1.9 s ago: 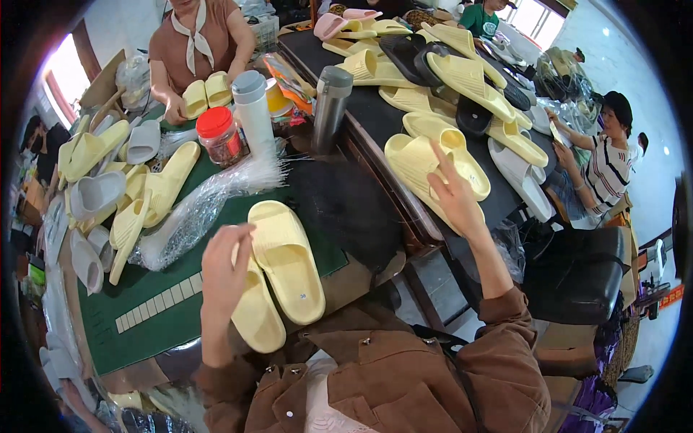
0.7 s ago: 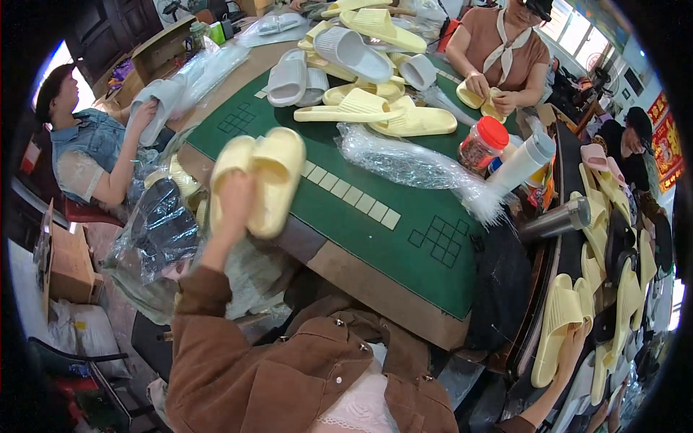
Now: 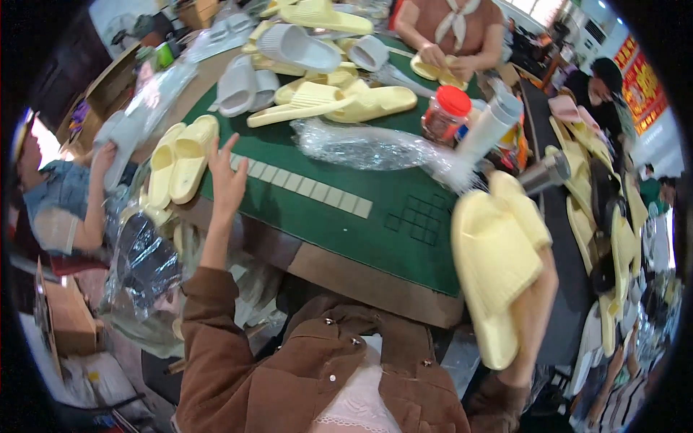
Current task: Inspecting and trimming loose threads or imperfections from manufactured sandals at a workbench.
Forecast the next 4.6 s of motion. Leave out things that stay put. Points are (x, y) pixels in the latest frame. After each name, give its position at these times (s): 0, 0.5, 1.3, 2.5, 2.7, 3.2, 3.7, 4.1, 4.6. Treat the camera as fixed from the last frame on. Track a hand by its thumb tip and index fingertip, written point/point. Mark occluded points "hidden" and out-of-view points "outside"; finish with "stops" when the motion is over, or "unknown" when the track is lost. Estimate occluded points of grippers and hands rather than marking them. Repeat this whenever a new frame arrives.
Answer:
pair of yellow sandals: (500, 260) (399, 237) (400, 243) (407, 247) stops
thin clear plastic tie: hidden hidden hidden hidden (476, 196) (510, 260) (509, 252) (446, 272) hidden
left hand: (242, 160)/(231, 135) (368, 221)/(370, 191) (421, 240)/(432, 212) (418, 218)/(426, 204) (420, 214)/(432, 197) (406, 235)/(414, 231) (379, 269)/(392, 262) (378, 290)/(390, 280) (413, 273)/(397, 234)
right hand: (511, 261)/(517, 236) (415, 238)/(418, 220) (555, 169)/(543, 148) (462, 186)/(450, 177) (469, 207)/(462, 192) (502, 249)/(486, 227) (502, 263)/(511, 255) (452, 276)/(451, 272) (417, 242)/(419, 236)

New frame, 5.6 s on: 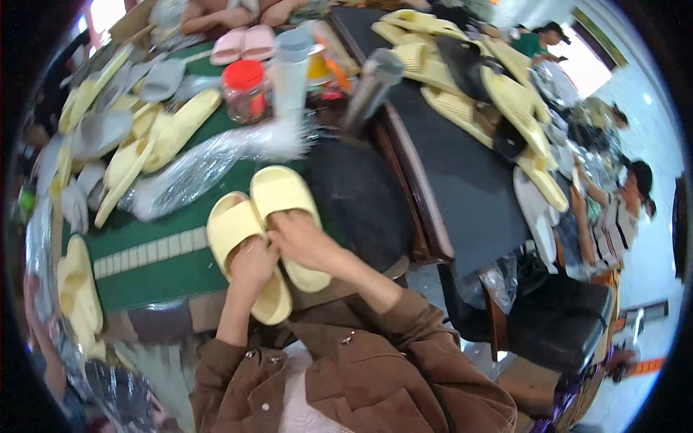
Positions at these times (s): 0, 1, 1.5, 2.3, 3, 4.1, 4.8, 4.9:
left hand: (278, 244)/(258, 244) (288, 240)/(273, 247) (289, 259)/(268, 249) (246, 168)/(248, 170) (241, 169)/(241, 169) (252, 173)/(246, 168) stops
right hand: (273, 238)/(273, 226) (241, 175)/(238, 170) (242, 170)/(243, 170) (256, 159)/(254, 158) (255, 170)/(249, 164) (256, 166)/(256, 164) stops

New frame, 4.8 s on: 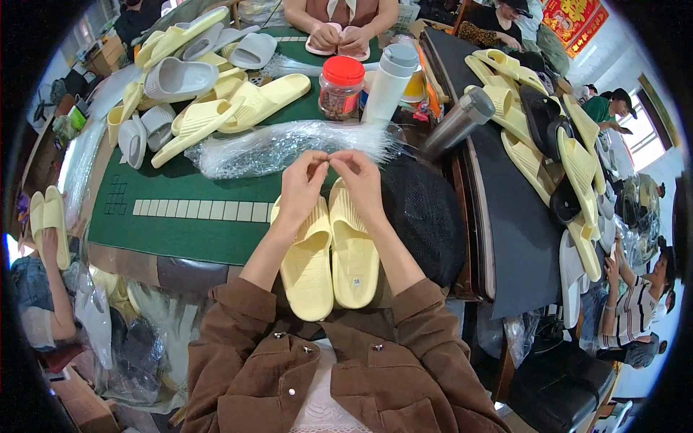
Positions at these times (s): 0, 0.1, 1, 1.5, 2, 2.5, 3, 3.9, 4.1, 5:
thin clear plastic tie: (328, 159) (328, 159) (329, 159) (325, 160) (338, 156) (336, 157) (498, 163) (478, 365) (473, 371) (518, 264)
left hand: (325, 165)/(326, 159) (326, 166)/(326, 160) (325, 168)/(326, 158) (321, 164)/(319, 161) (327, 169)/(329, 163) (327, 168)/(330, 165) (324, 169)/(329, 166) (325, 172)/(330, 169) (327, 173)/(332, 170) (309, 166)/(315, 163)
right hand: (333, 162)/(332, 159) (333, 162)/(333, 159) (330, 162)/(330, 162) (328, 164)/(330, 163) (352, 151)/(353, 142) (346, 152)/(339, 150) (543, 166)/(537, 154) outside outside (584, 263)/(582, 255)

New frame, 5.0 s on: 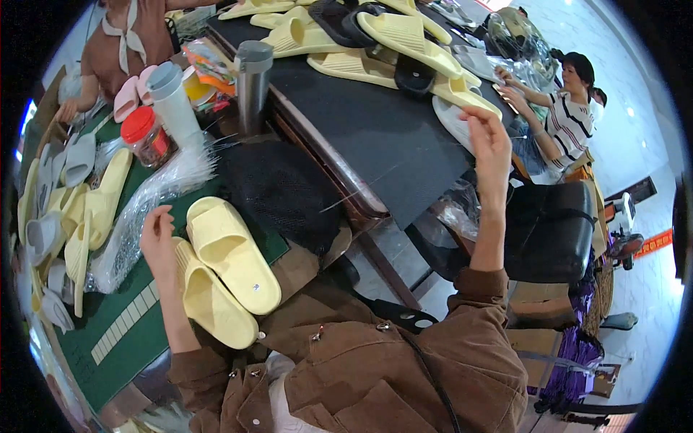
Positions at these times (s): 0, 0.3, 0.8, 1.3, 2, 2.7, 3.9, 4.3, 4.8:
pair of yellow sandals: (223, 271) (223, 271) (223, 271) (218, 270) (221, 267) (220, 269) (84, 361) (83, 367) (83, 367)
pair of grey sandals: (455, 122) (455, 122) (467, 118) (472, 115) (454, 181) (372, 154) (387, 142) (238, 243) (207, 265)
left hand: (167, 218)/(171, 210) (174, 260)/(175, 250) (230, 296)/(219, 271) (241, 284)/(222, 263) (248, 280)/(226, 258) (243, 282)/(223, 260) (86, 366)/(84, 365) (100, 349)/(85, 341) (166, 303)/(148, 285)
right hand: (472, 117)/(465, 111) (489, 139)/(496, 133) (485, 115)/(486, 114) (485, 111)/(485, 101) (496, 165)/(489, 160) (413, 130)/(407, 121) (419, 127)/(417, 116) (310, 189)/(287, 176) (210, 255)/(215, 245)

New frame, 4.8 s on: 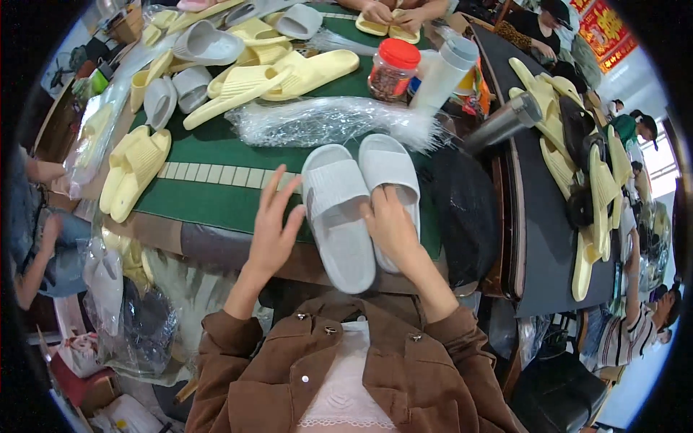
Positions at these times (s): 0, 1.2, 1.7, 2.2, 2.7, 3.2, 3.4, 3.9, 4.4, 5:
thin clear plastic tie: hidden hidden (404, 142) (401, 137) (412, 131) (466, 157) (453, 189) (411, 238) (408, 221) hidden
left hand: (297, 205)/(295, 176) (384, 201)/(383, 174) (386, 154)/(385, 136) (385, 147)/(385, 141) (386, 140)/(387, 136) (368, 144)/(372, 136) (360, 202)/(369, 188) (362, 311)/(376, 299) (356, 305)/(368, 288) (383, 253)/(361, 204)
right hand: (367, 205)/(375, 201) (435, 131)/(421, 125) (418, 144)/(414, 136) (413, 139)/(414, 130) (433, 130)/(427, 126) (486, 156)/(478, 146) (493, 173)/(487, 159) (421, 237)/(415, 235) (416, 231)/(411, 221) (378, 200)/(382, 192)

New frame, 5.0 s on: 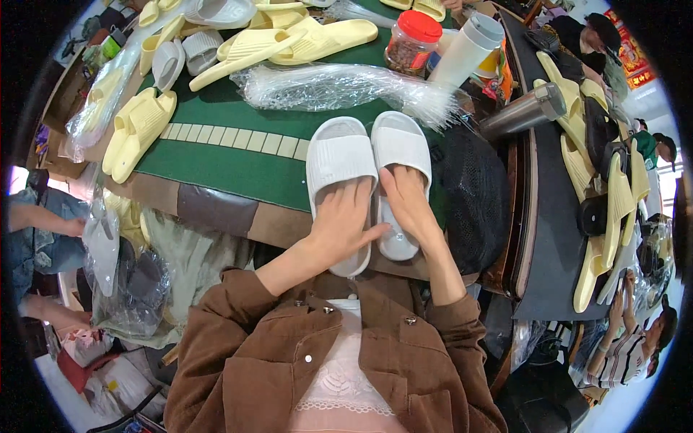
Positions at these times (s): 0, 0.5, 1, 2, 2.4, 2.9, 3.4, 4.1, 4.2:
thin clear plastic tie: hidden hidden hidden (389, 101) (347, 120) (354, 120) (383, 110) (399, 107) (399, 107)
left hand: (384, 229)/(366, 176) (383, 247)/(399, 201) (384, 246)/(403, 210) (391, 220)/(394, 186) (391, 219)/(393, 185) (390, 222)/(391, 188) (364, 160)/(364, 143) (390, 111)/(387, 109) (389, 111)/(387, 109)
right hand: (385, 174)/(391, 166) (404, 152)/(388, 159) (402, 155)/(389, 161) (393, 102)/(392, 98) (365, 120)/(351, 118) (362, 126)/(360, 121) (390, 106)/(392, 105) (410, 104)/(406, 99) (408, 104)/(404, 99)

